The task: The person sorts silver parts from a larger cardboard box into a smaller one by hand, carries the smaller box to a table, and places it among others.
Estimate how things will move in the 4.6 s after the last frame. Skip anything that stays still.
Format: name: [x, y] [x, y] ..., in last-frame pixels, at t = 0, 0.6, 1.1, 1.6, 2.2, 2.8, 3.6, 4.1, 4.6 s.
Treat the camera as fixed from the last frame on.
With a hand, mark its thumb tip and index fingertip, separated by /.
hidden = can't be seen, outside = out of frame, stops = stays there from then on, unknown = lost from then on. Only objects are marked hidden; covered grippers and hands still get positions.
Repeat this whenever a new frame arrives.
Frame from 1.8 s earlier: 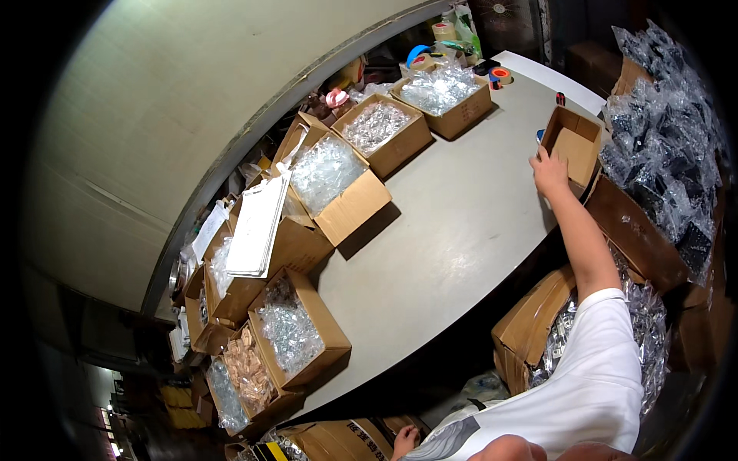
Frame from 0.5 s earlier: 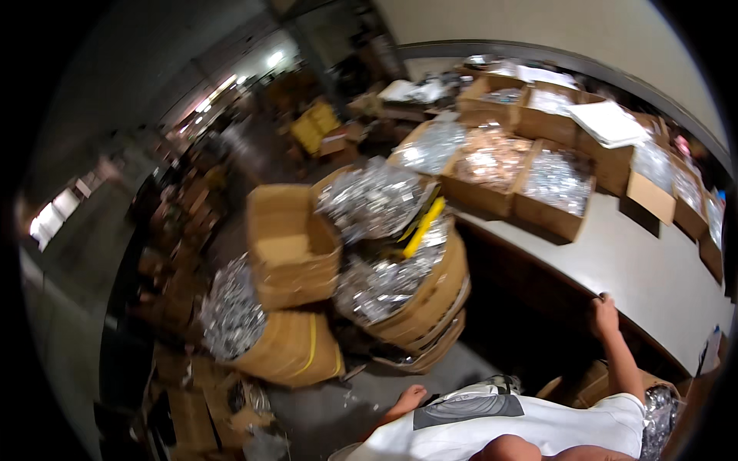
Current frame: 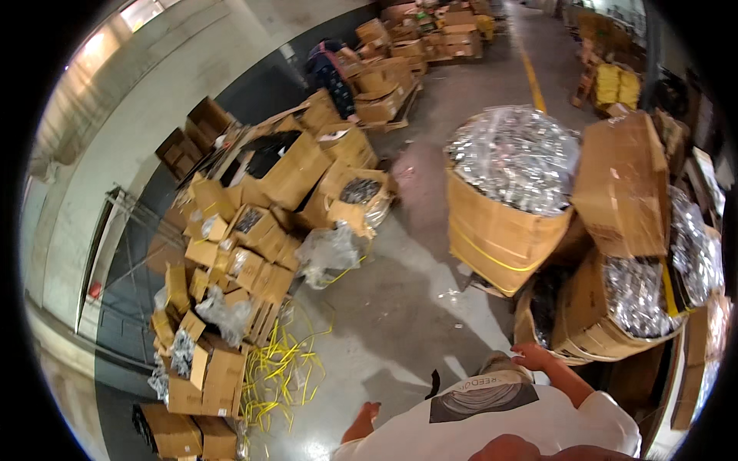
left hand: [382, 406]/[377, 403] [386, 279]/[387, 279] [345, 280]/[345, 286] [390, 150]/[391, 154] [410, 87]/[410, 89] [427, 9]/[427, 6] [432, 6]/[429, 5] [444, 29]/[443, 28] [431, 34]/[428, 36]
right hand: [513, 361]/[513, 352] [420, 265]/[418, 259] [425, 205]/[430, 206] [478, 226]/[480, 228] [483, 129]/[485, 132] [489, 112]/[491, 114] [489, 77]/[490, 78] [484, 66]/[485, 67] [464, 50]/[464, 50]

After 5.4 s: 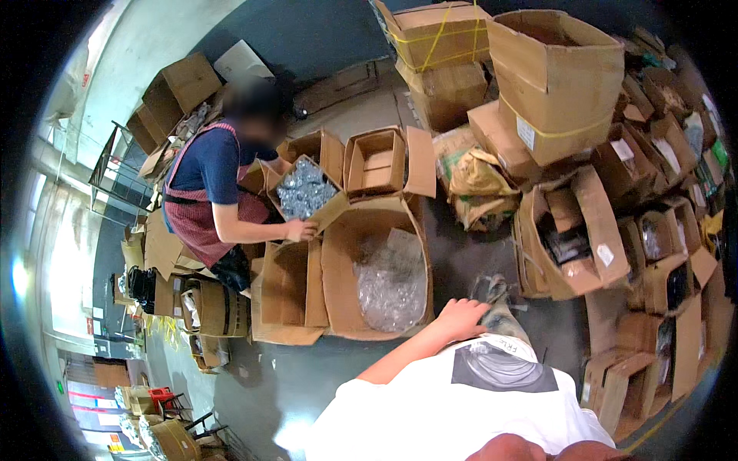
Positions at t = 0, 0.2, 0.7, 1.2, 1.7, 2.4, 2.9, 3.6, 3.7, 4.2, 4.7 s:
small open cardboard box: [375, 161] [375, 161] [375, 161] [375, 159] [419, 133] [451, 153] [456, 159] [462, 167] stops
handful of bagged silver parts: hidden hidden hidden hidden hidden hidden [398, 149] [442, 126] [442, 126] [442, 126] hidden
handful of bagged silver parts: hidden hidden hidden hidden hidden hidden hidden hidden [401, 165] [441, 147] hidden
left hand: [482, 331]/[485, 307] [473, 281]/[469, 262] [442, 213]/[433, 207] [396, 183]/[389, 186] [459, 168]/[457, 173] [405, 183]/[405, 167] [399, 164]/[397, 161] [408, 172]/[406, 166] [405, 171]/[404, 168] [432, 156]/[422, 146] [392, 170]/[391, 162]
right hand: [543, 363]/[542, 366] [539, 298]/[539, 300] [526, 226]/[526, 227] [482, 193]/[483, 193] [446, 156]/[456, 143] [489, 170]/[492, 158] [490, 175]/[496, 166] [494, 184]/[500, 172] stops

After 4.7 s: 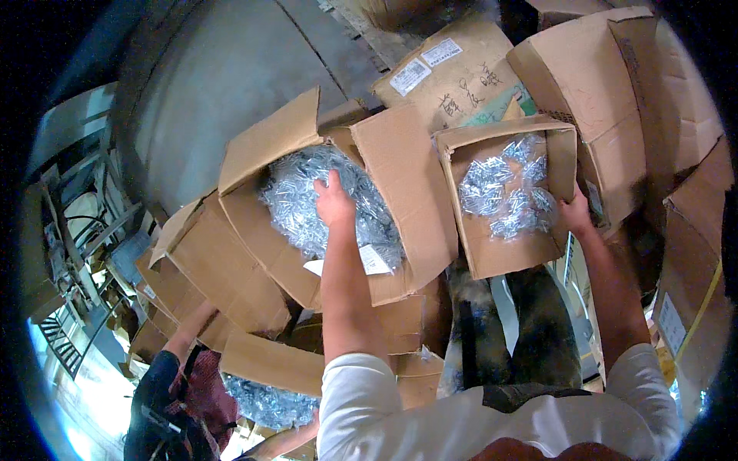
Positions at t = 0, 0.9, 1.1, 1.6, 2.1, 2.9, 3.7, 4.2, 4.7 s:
handful of bagged silver parts: hidden hidden [364, 185] [481, 262] hidden hidden hidden hidden hidden
left hand: [345, 196]/[334, 177] [393, 208]/[382, 184] [385, 190]/[375, 177] [471, 277]/[438, 242] [361, 227]/[349, 219] [368, 190]/[336, 168] [349, 213]/[331, 209] [371, 193]/[357, 176] [341, 198]/[347, 182]

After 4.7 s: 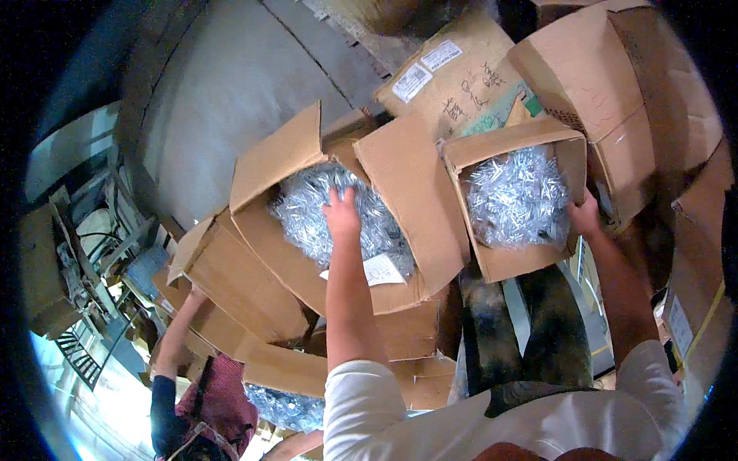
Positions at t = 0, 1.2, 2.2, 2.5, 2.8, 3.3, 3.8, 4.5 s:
small open cardboard box: [517, 197] [514, 193] [517, 194] [519, 192] [518, 192] [528, 192] [536, 209] [514, 193]
small bag of silver parts: hidden hidden [441, 186] [430, 178] [422, 172] [413, 166] [402, 165] hidden
left hand: [347, 207]/[352, 190] [368, 182]/[354, 176] [451, 224]/[436, 194] [440, 190]/[438, 179] [511, 254]/[472, 214] [424, 171]/[416, 170] [417, 163]/[408, 158] [476, 263]/[474, 262]
right hand: [567, 199]/[572, 177] [564, 197]/[568, 177] [567, 196]/[569, 177] [569, 194]/[568, 179] [566, 198]/[568, 180] [571, 197]/[573, 184] [582, 221]/[592, 201] [567, 198]/[567, 177]

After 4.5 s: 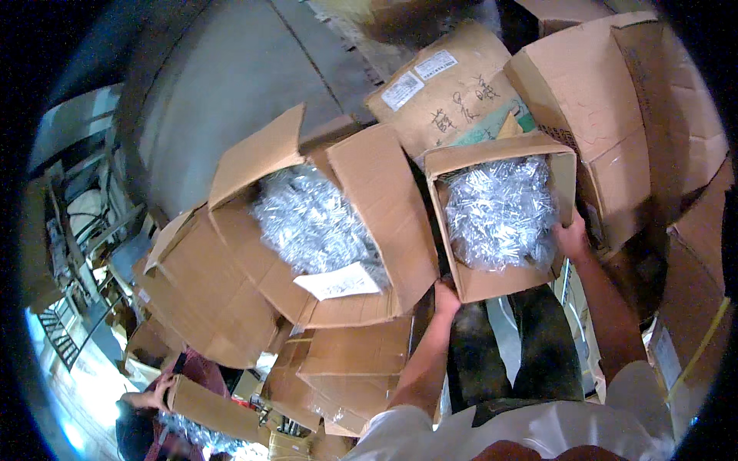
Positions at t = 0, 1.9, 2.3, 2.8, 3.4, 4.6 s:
small open cardboard box: [502, 214] [495, 209] [502, 215] [505, 219] [495, 212] [533, 190]
handful of bagged silver parts: hidden hidden hidden [294, 212] [430, 333] hidden
left hand: [457, 284]/[455, 283] [448, 332]/[434, 314] [349, 238]/[310, 205] [310, 229]/[302, 213] [428, 342]/[416, 328] [377, 276]/[376, 248]
right hand: [556, 224]/[557, 202] [551, 216]/[555, 198] [557, 220]/[560, 202] [561, 226]/[564, 208] [550, 217]/[554, 199] [581, 204]/[583, 192]

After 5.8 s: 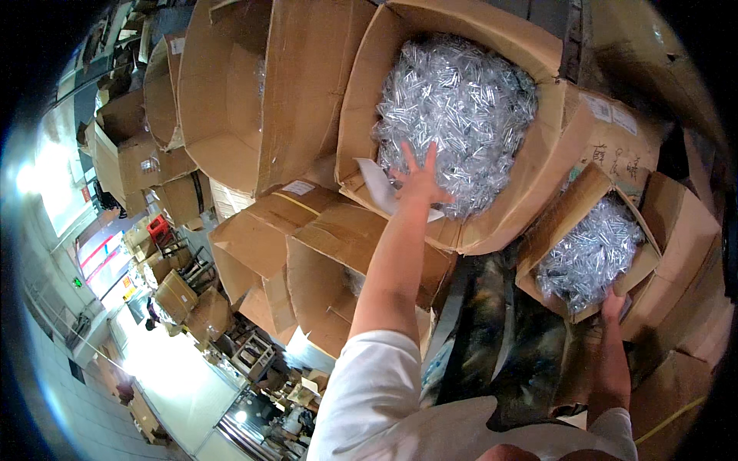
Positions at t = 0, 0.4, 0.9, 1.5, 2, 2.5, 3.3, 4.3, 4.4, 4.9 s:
handful of bagged silver parts: hidden hidden hidden hidden hidden hidden hidden [424, 161] [431, 179] [600, 276]
left hand: [448, 193]/[435, 147] [419, 161]/[427, 127] [449, 193]/[436, 164] [509, 183]/[502, 156] [461, 185]/[476, 172] [461, 216]/[459, 206] [478, 200]/[477, 165] [430, 168]/[424, 153] [437, 182]/[428, 168] [597, 289]/[594, 253]

